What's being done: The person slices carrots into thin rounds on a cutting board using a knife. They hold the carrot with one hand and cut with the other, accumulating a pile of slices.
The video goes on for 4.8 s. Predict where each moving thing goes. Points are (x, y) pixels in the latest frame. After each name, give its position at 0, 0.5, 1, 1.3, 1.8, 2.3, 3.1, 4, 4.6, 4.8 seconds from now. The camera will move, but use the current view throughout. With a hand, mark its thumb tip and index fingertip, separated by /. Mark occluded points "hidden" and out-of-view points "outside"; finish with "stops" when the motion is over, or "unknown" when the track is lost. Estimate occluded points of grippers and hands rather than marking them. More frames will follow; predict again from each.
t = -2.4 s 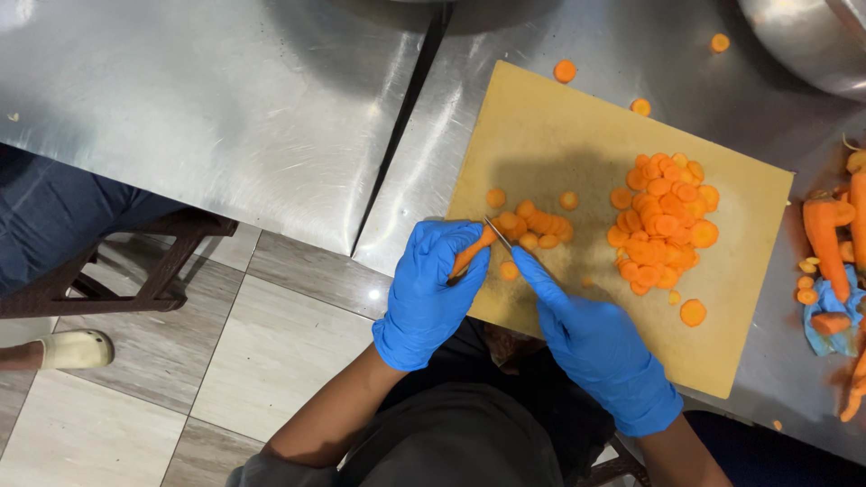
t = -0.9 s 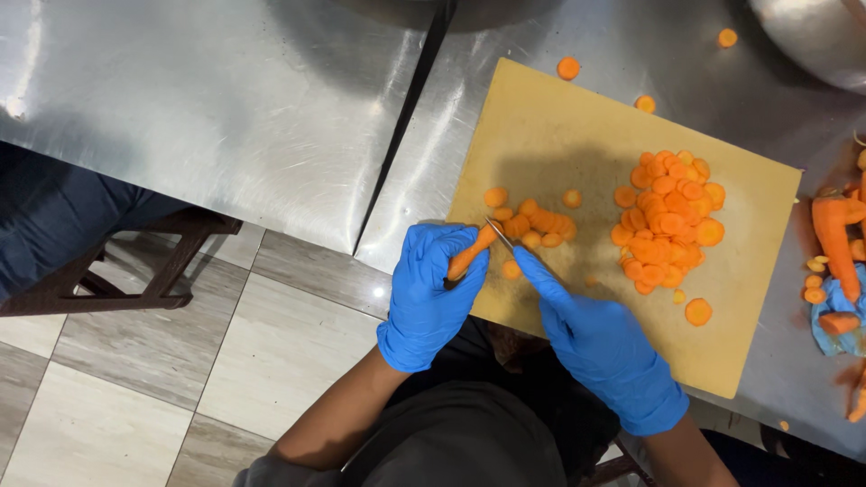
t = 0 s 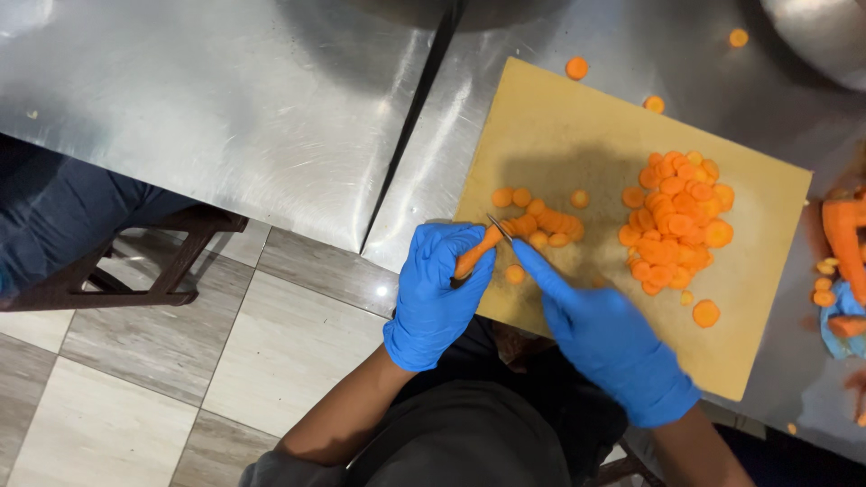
small kitchen knife: (507, 235) (506, 242) (512, 242) (511, 243) (528, 228) (512, 244) stops

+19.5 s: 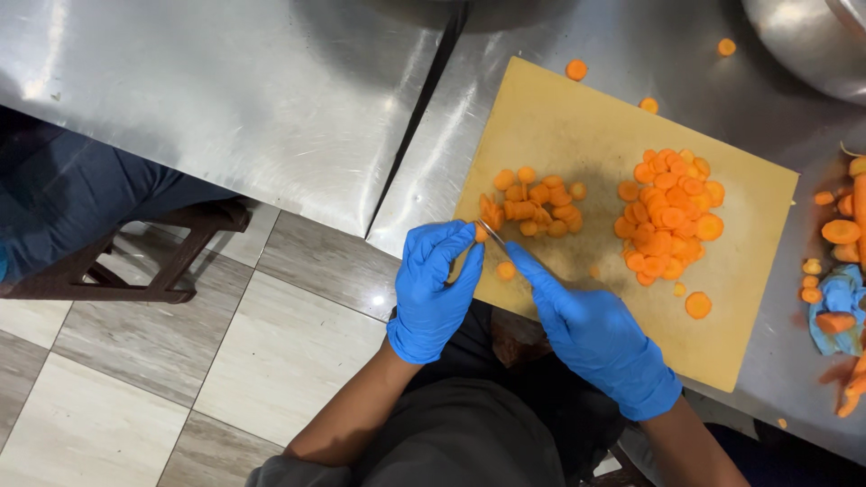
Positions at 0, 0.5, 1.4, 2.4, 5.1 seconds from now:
small kitchen knife: (499, 241) (496, 241) (567, 264) (594, 255) outside
left hand: (478, 247)/(472, 227) (479, 246)/(473, 231) (470, 246)/(462, 211) (550, 324)/(558, 279) unknown
right hand: (538, 298)/(516, 253) (537, 298)/(512, 254) (559, 316)/(558, 247) (549, 294)/(553, 283) outside

